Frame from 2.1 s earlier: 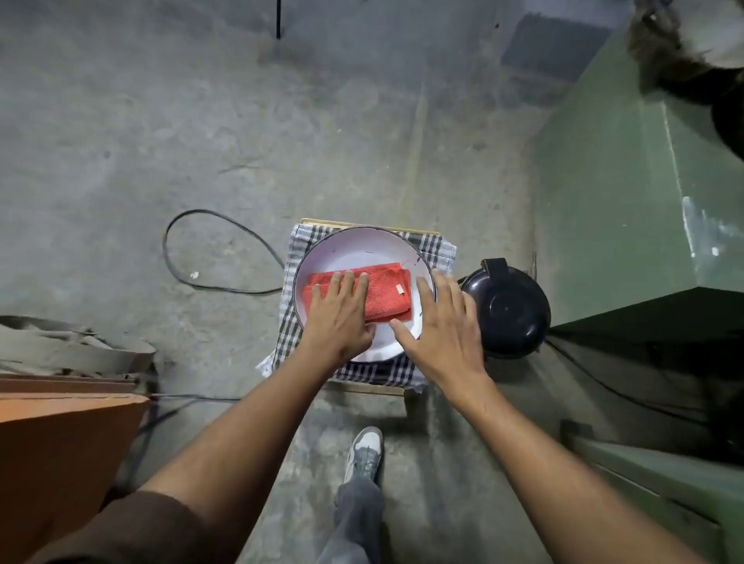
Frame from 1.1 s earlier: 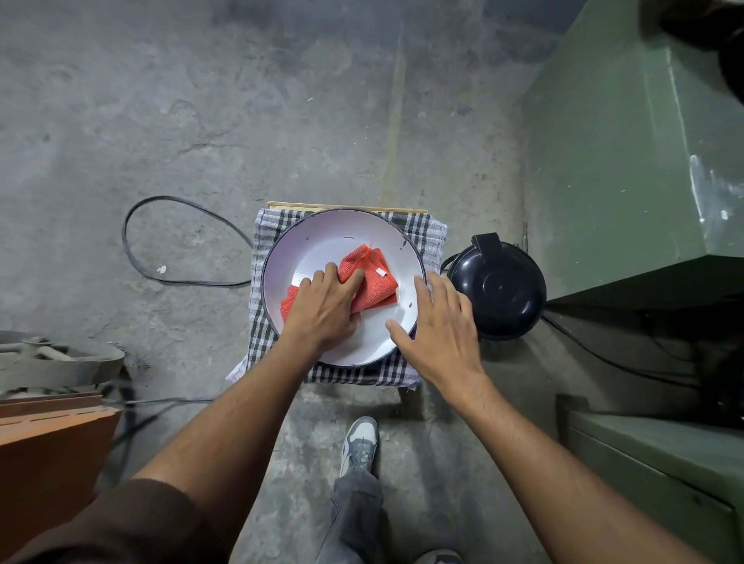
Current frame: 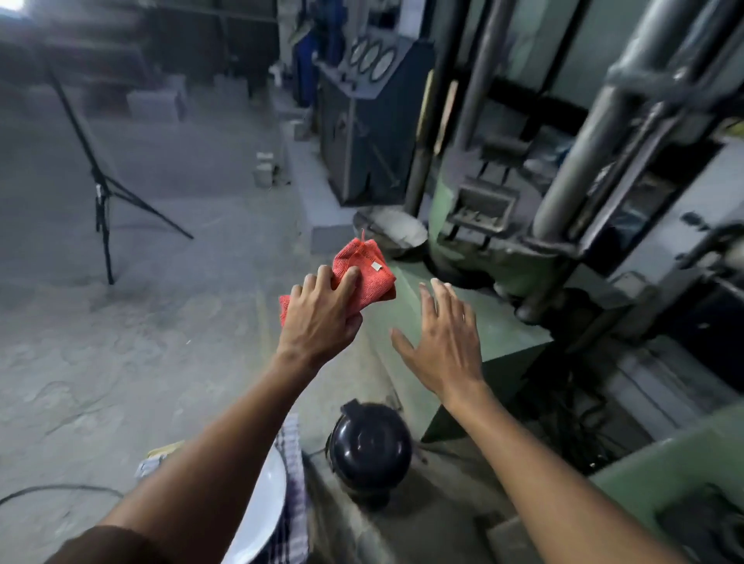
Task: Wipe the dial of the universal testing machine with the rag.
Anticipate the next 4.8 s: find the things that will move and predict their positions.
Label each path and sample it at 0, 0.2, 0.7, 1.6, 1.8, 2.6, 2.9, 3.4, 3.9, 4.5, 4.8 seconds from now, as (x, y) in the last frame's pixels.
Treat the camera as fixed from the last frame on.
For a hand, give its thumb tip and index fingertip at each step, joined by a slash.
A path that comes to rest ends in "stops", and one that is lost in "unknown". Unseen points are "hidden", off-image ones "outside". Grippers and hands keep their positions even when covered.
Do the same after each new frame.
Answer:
red rag: (346, 283) (430, 223) outside hidden hidden outside outside hidden hidden hidden hidden
left hand: (345, 322)/(342, 286) (425, 270)/(427, 226) outside unknown
right hand: (387, 330)/(420, 288) (484, 285)/(529, 240) outside unknown

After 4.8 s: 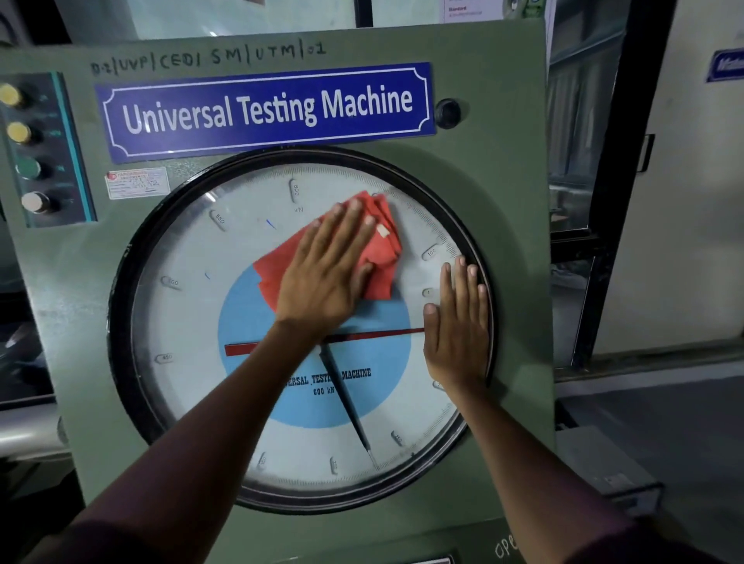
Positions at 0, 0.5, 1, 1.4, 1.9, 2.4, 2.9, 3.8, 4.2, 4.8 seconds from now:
red rag: (330, 252) (343, 253) (368, 280) (311, 238) (347, 269) (179, 258) (280, 228) (290, 226) (201, 263) (339, 246)
left hand: (369, 263)/(367, 217) (384, 262)/(377, 216) (406, 293)/(413, 250) (349, 239)/(337, 195) (382, 278)/(387, 234) (218, 248)/(187, 209) (323, 235)/(317, 188) (329, 236)/(327, 188) (244, 262)/(223, 220) (375, 259)/(383, 217)
right hand: (440, 301)/(457, 265) (438, 304)/(456, 267) (441, 309)/(460, 277) (438, 309)/(461, 274) (437, 307)/(459, 274) (413, 286)/(431, 246) stops

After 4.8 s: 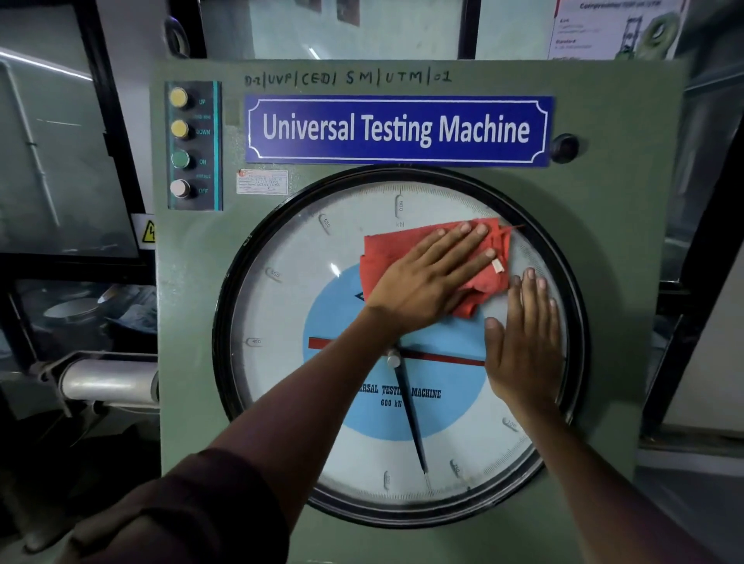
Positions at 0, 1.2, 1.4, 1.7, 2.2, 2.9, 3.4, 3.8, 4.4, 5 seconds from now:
red rag: (435, 265) (460, 205) (493, 219) (343, 188) (309, 205) (318, 225) (348, 252) (429, 273) (303, 275) (299, 278)
left hand: (470, 283)/(485, 244) (491, 224)/(510, 181) (527, 250)/(550, 215) (373, 197)/(371, 147) (352, 195)/(336, 154) (350, 232)/(334, 181) (387, 254)/(373, 208) (461, 292)/(470, 245) (344, 294)/(316, 243) (300, 298)/(317, 252)
right hand: (501, 317)/(529, 281) (489, 305)/(523, 268) (489, 307)/(524, 273) (488, 307)/(523, 269) (488, 305)/(525, 269) (505, 316)/(532, 284) (509, 321)/(534, 289) (511, 323)/(536, 290) (510, 322)/(536, 289) (471, 317)/(525, 287)

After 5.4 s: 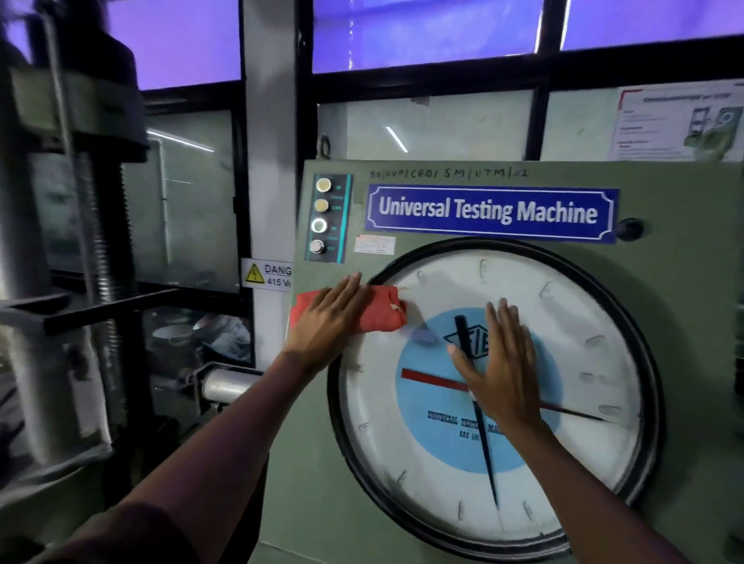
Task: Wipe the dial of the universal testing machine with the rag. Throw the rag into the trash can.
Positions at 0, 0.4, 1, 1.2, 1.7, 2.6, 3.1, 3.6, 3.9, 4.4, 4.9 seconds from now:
red rag: (350, 308) (203, 338) outside outside outside outside outside outside outside outside outside
left hand: (342, 322)/(364, 287) (204, 373)/(201, 317) outside outside unknown
right hand: (458, 345)/(497, 306) (307, 363)/(335, 315) outside outside outside outside outside outside outside outside outside

